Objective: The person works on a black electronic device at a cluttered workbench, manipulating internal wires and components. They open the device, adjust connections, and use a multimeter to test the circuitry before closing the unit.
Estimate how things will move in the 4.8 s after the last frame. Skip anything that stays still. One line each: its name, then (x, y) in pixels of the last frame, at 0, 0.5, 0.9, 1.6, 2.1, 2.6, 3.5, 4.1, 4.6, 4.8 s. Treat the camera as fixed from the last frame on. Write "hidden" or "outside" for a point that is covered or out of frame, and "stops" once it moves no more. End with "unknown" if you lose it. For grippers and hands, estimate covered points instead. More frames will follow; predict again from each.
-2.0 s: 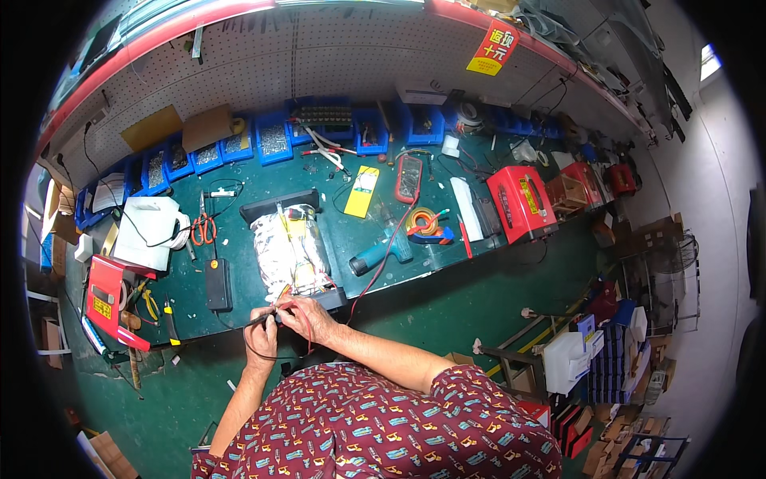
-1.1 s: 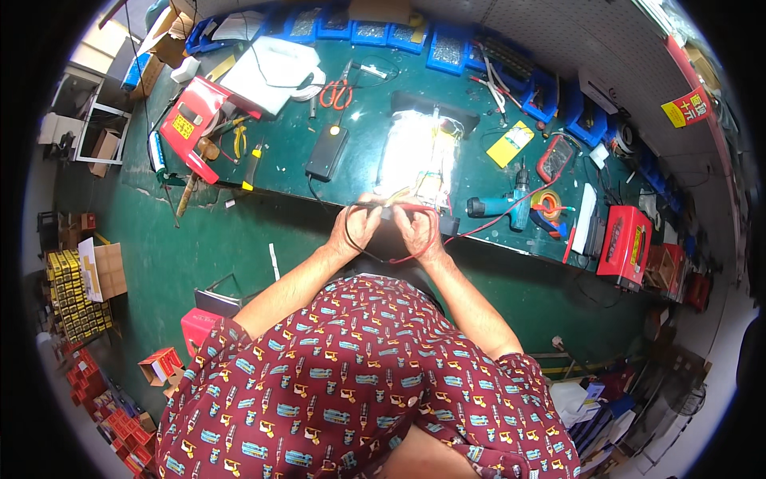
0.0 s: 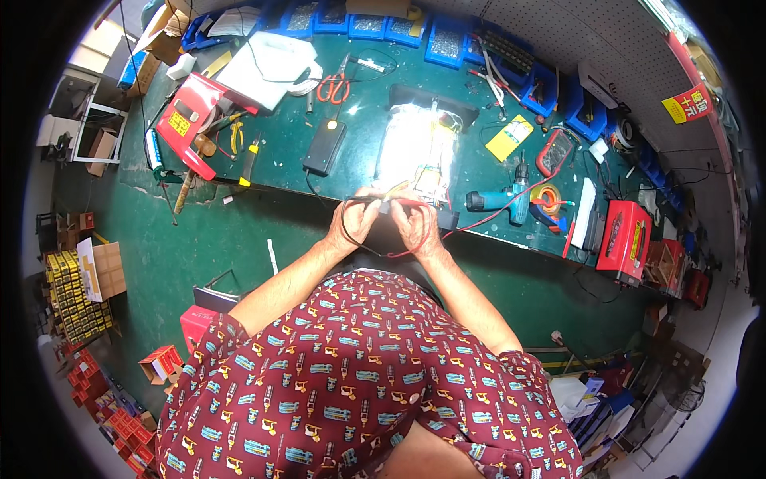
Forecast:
red multimeter probe: (408, 202) (397, 206) (396, 208) (394, 210) (394, 210) (396, 205) (403, 203) (393, 208) stops

